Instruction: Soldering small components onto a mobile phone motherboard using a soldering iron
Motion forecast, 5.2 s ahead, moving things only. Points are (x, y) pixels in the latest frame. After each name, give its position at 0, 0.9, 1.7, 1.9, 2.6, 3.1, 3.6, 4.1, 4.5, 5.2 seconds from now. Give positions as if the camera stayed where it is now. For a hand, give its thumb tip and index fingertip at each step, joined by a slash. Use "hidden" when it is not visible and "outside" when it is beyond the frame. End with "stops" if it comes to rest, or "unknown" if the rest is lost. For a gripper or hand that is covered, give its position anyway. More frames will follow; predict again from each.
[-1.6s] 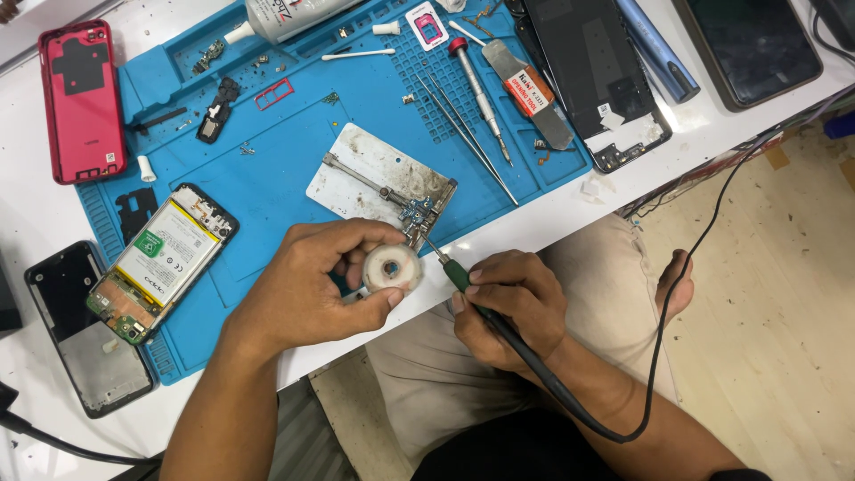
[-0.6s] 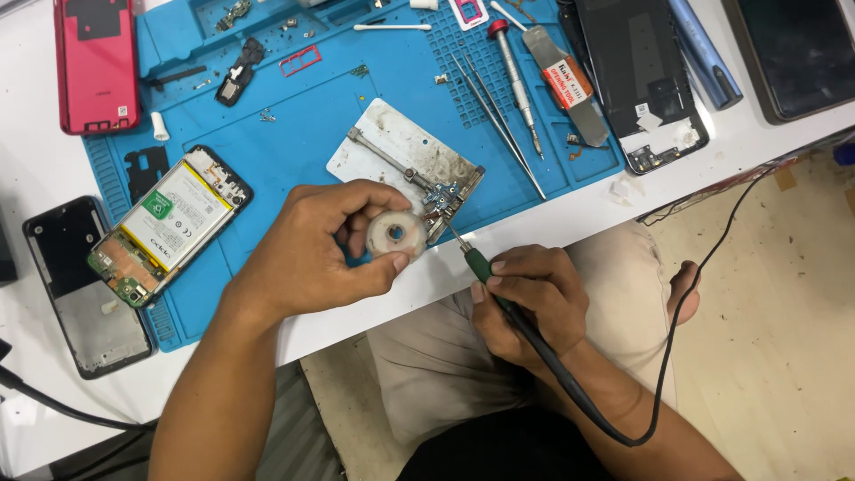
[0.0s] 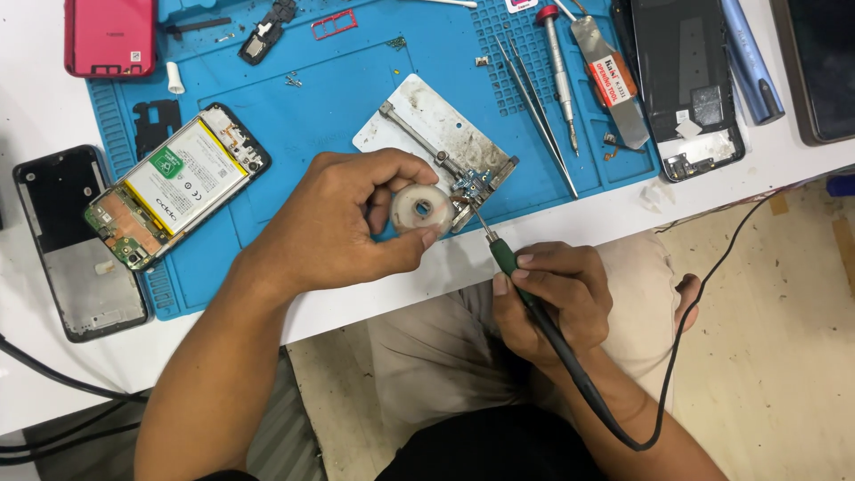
white round spool of desoldering wick: (421, 210) (417, 189) (409, 186) (410, 189) (411, 197) (417, 208) (418, 218) (421, 221) (422, 226) (419, 216)
left hand: (433, 237)/(437, 195) (433, 212)/(426, 166) (423, 206)/(429, 156) (427, 208)/(429, 163) (430, 214)/(426, 183) (429, 230)/(429, 198) (431, 243)/(425, 208) (432, 250)/(429, 212) (430, 255)/(430, 219) (428, 243)/(432, 203)

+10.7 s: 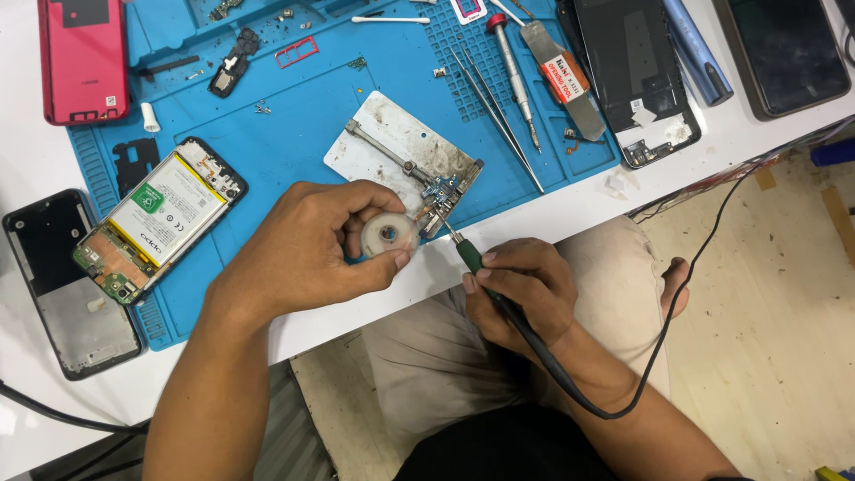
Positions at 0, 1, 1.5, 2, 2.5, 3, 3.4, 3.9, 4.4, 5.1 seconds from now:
left hand: (399, 262)/(401, 222) (401, 260)/(402, 225) (404, 267)/(404, 235) (403, 268)/(404, 239) (402, 269)/(405, 239) (397, 271)/(402, 241) (400, 265)/(402, 225) stops

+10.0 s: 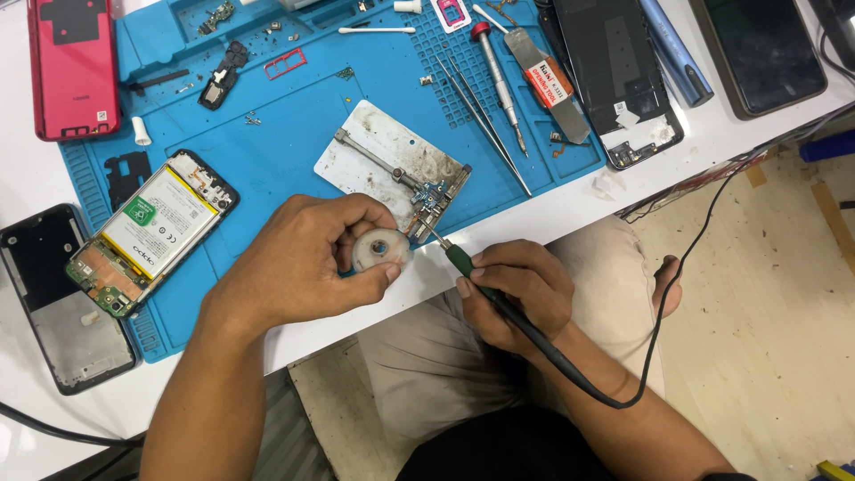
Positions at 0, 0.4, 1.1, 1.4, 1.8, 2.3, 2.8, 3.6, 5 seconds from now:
white round spool of desoldering wick: (379, 249) (382, 252) (390, 261) (391, 262) (390, 264) (381, 241) (378, 233) (383, 258) (389, 257)
left hand: (390, 276)/(393, 245) (394, 280)/(397, 246) (403, 285)/(404, 249) (402, 285)/(404, 250) (402, 287)/(403, 252) (390, 269)/(389, 234) (389, 255)/(387, 214) (395, 282)/(397, 250) (397, 281)/(404, 246)

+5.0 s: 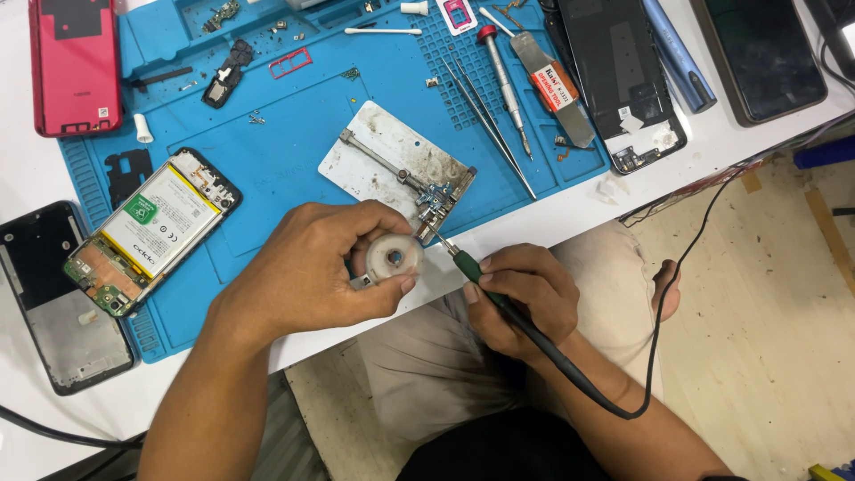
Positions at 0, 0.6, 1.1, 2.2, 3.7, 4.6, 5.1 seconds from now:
white round spool of desoldering wick: (394, 258) (385, 249) (384, 246) (381, 243) (391, 248) (387, 252) (386, 254)
left hand: (402, 282)/(409, 247) (396, 276)/(396, 240) (395, 274)/(395, 234) (393, 269)/(394, 234) (401, 272)/(400, 239) (397, 277)/(398, 244) (396, 281)/(396, 249)

